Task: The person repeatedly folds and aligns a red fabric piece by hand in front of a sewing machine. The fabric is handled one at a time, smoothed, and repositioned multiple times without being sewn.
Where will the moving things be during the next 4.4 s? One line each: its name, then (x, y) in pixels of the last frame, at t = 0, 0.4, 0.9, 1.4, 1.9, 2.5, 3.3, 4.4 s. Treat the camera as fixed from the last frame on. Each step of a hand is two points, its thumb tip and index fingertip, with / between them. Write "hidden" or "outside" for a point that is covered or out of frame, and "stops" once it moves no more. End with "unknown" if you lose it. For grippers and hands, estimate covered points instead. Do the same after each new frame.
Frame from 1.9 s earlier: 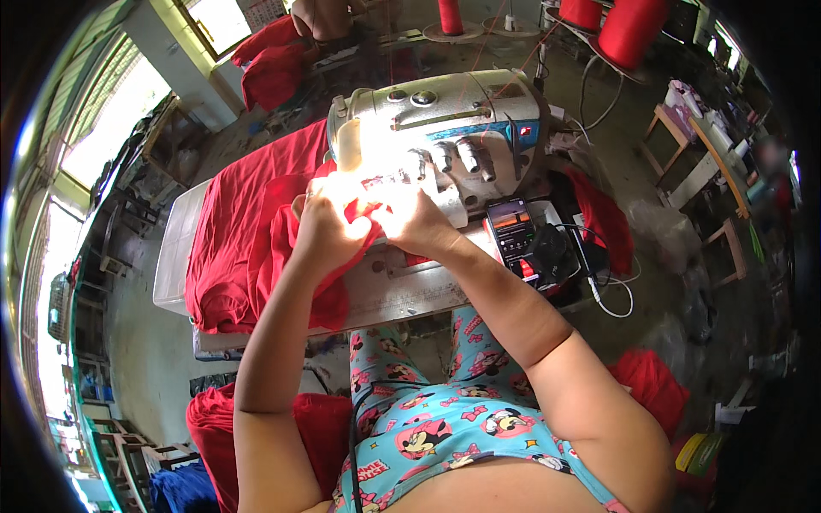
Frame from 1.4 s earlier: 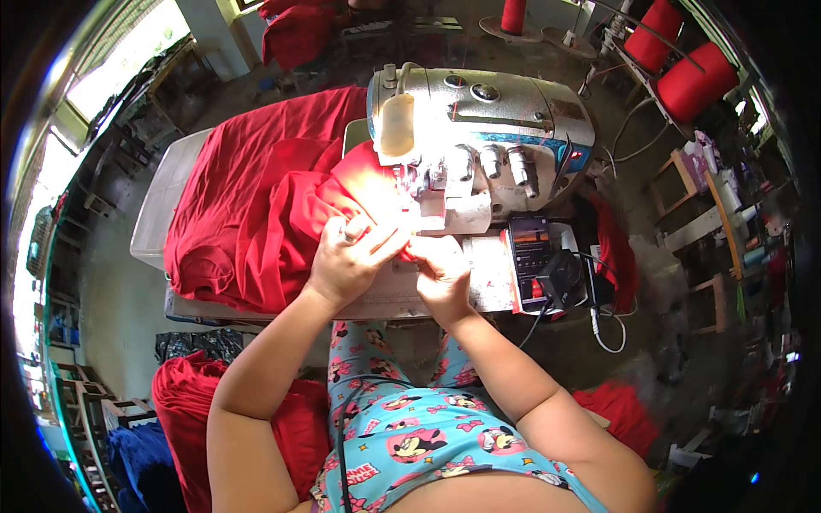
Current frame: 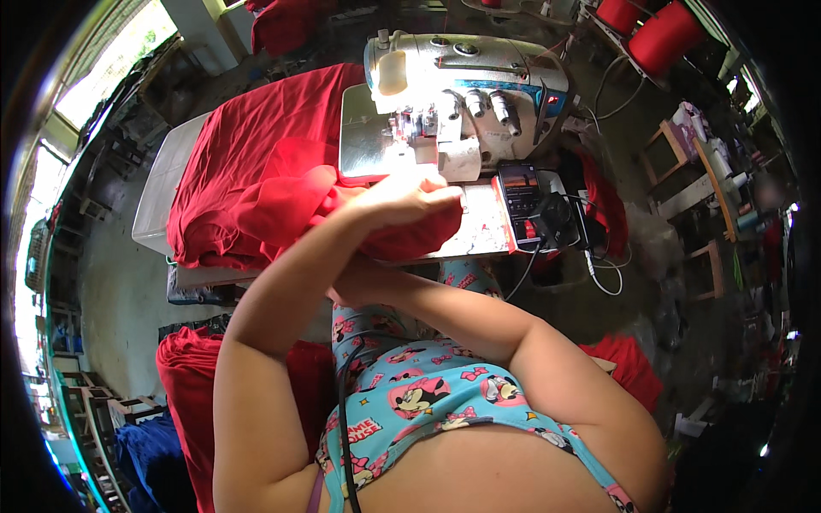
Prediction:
red shirt: (308, 203) (327, 231) (291, 202) (307, 209) (301, 214) (292, 230) (330, 231) (282, 195)
left hand: (458, 194)/(444, 199) (311, 161)/(299, 126) (191, 87)/(190, 69) (271, 209)/(260, 202) (250, 182)/(241, 179) (276, 193)/(268, 183) (310, 202)/(305, 189) (296, 195)/(301, 183)
right hand: (322, 291)/(309, 280) (402, 189)/(405, 182) (406, 200)/(406, 172) (386, 238)/(374, 226) (392, 237)/(384, 225) (314, 218)/(327, 181) (356, 209)/(365, 208) (647, 185)/(648, 182)

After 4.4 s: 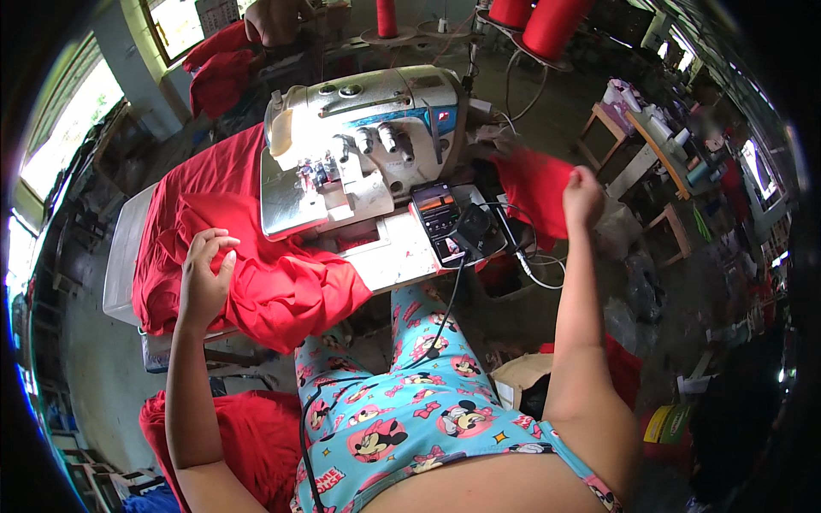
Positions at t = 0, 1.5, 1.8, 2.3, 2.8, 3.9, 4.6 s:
red shirt: (276, 280) (276, 280) (276, 280) (276, 280) (210, 253) (175, 262) (175, 262)
small red fabric piece: (536, 190) (205, 372) (270, 343) (294, 318) (296, 319) (297, 314) (270, 317)
left hand: (230, 255)/(233, 243) (111, 310)/(135, 315) (235, 338)/(229, 341) (274, 288)/(259, 288) (273, 290)/(263, 286) (271, 283)/(261, 280) (238, 310)/(224, 310)
right hand: (574, 172)/(575, 169) (241, 374)/(220, 334) (317, 354)/(315, 338) (315, 287)/(319, 274) (294, 265)/(292, 260) (286, 279)/(293, 273) (234, 288)/(230, 284)

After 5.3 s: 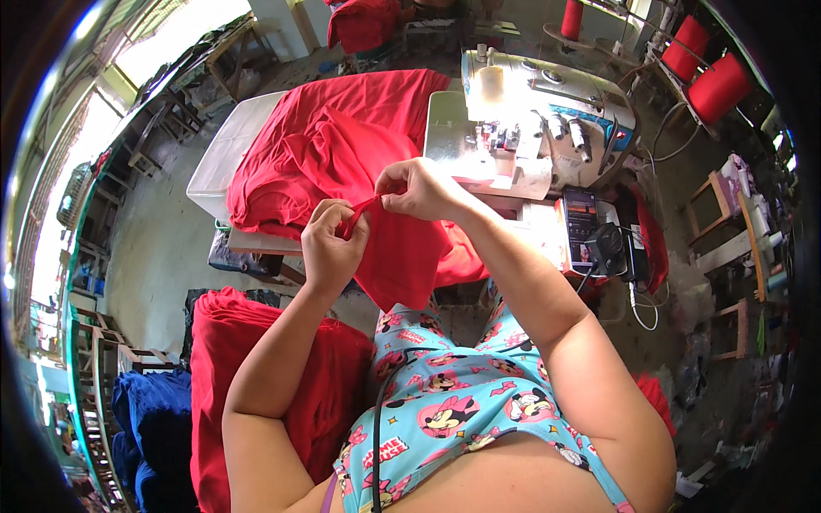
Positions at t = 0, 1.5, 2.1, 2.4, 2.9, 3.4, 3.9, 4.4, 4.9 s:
red shirt: (349, 156) (397, 144) (385, 146) (384, 151) (373, 157) (381, 150) (386, 147) (408, 163) (381, 163)
small red fabric piece: (400, 256) (427, 220) (430, 213) (427, 216) (431, 211) (448, 201) (466, 177) (450, 161) (427, 179)
left hand: (361, 215)/(351, 222) (465, 151)/(451, 150) (462, 142)/(460, 129) (463, 142)/(458, 122) (427, 137)/(436, 129) (468, 154)/(469, 151) (462, 161)/(451, 160) (492, 221)/(495, 204) (434, 228)/(427, 189)
right hand: (385, 203)/(382, 194) (471, 172)/(475, 187) (485, 171)/(485, 174) (493, 173)/(494, 173) (489, 204)/(478, 192) (509, 193)/(506, 183) (513, 173)/(493, 149) (493, 140)/(478, 130) (484, 220)/(475, 202)

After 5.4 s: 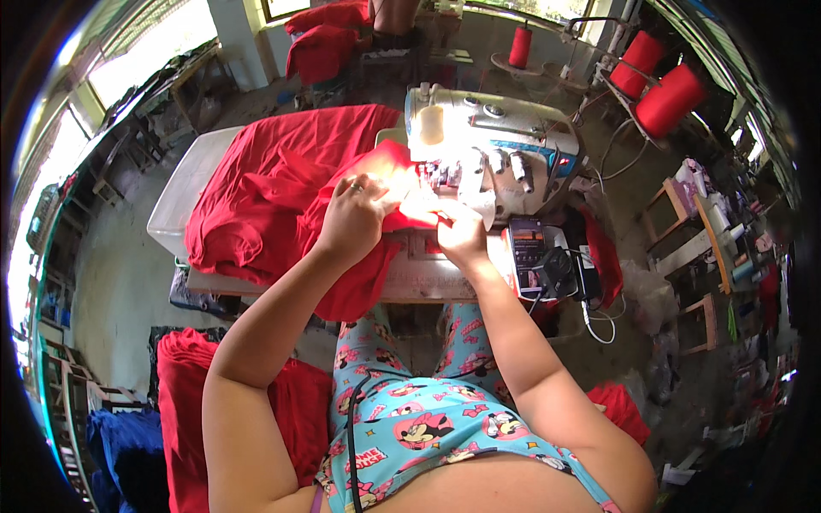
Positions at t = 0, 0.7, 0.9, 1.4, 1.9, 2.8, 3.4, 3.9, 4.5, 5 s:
red shirt: (310, 212) (297, 205) (314, 216) (334, 240) (337, 195) (349, 252) (355, 261) (353, 267) (326, 197) (323, 202)
small red fabric piece: (391, 186) (387, 157) (404, 166) (415, 230) (412, 164) (413, 256) (409, 247) (403, 248) (410, 258) (383, 204)
left hand: (387, 207)/(393, 200) (376, 197)/(363, 140) (404, 208)/(383, 164) (384, 188)/(389, 175) (412, 304)/(403, 293) (402, 275)/(402, 256) (388, 246)/(385, 223) (387, 244)/(374, 221) (410, 250)/(401, 238) (392, 272)/(377, 269)
right hand: (446, 220)/(433, 206) (393, 183)/(410, 165) (401, 185)/(421, 167) (412, 241)/(435, 245) (451, 165)/(434, 161) (452, 253)/(433, 250) (429, 252)/(431, 239) (430, 245)/(441, 249) (431, 232)/(439, 222) (347, 277)/(346, 264)

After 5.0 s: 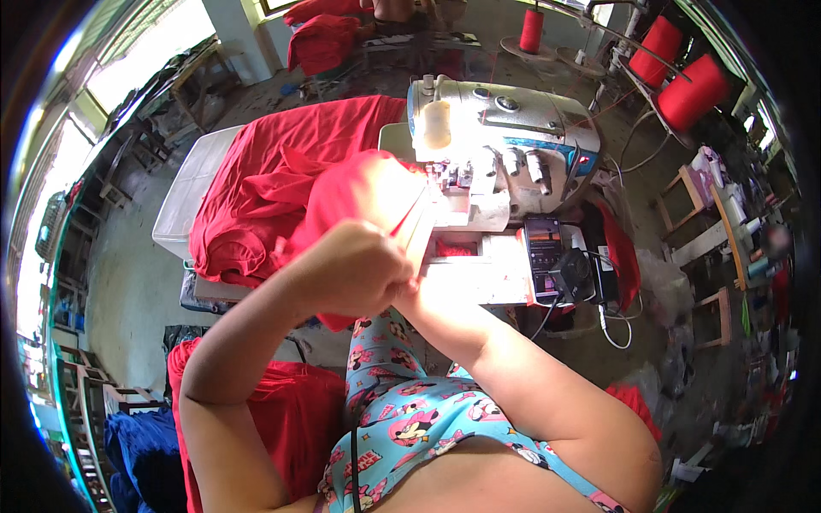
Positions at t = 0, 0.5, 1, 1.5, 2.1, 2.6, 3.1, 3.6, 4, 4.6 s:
red shirt: (327, 205) (344, 273) (344, 215) (342, 202) (343, 214) (363, 238) (377, 242) (346, 213) (341, 197) (353, 237)
small red fabric piece: (391, 205) (413, 196) (405, 220) (389, 161) (387, 176) (396, 218) (401, 207) (396, 215) (398, 213) (408, 187)
left hand: (400, 285)/(384, 282) (397, 238)/(368, 233) (428, 289)/(419, 286) (430, 205)/(426, 205) (423, 217)/(417, 208) (335, 228)/(338, 221) (357, 255)/(359, 254) (367, 278)/(377, 272) (375, 259)/(364, 248) (404, 185)/(381, 188)
right hand: (357, 278)/(356, 265) (440, 215)/(434, 199) (436, 281)/(429, 263) (429, 235)/(430, 232) (410, 277)/(410, 257) (452, 260)/(449, 245) (415, 302)/(424, 299) (409, 251)/(408, 230) (400, 236)/(401, 229) (436, 206)/(430, 193)

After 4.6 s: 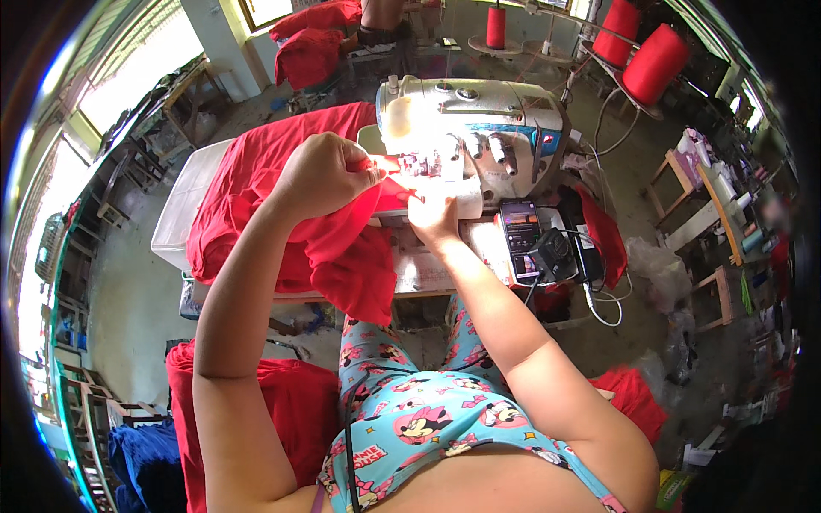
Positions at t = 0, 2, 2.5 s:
red shirt: (333, 231) (326, 213) (306, 206)
left hand: (375, 177)/(354, 181) (388, 212)/(405, 195) (362, 171)/(367, 165)
right hand: (412, 200)/(406, 188) (422, 224)/(413, 211) (356, 261)/(352, 248)

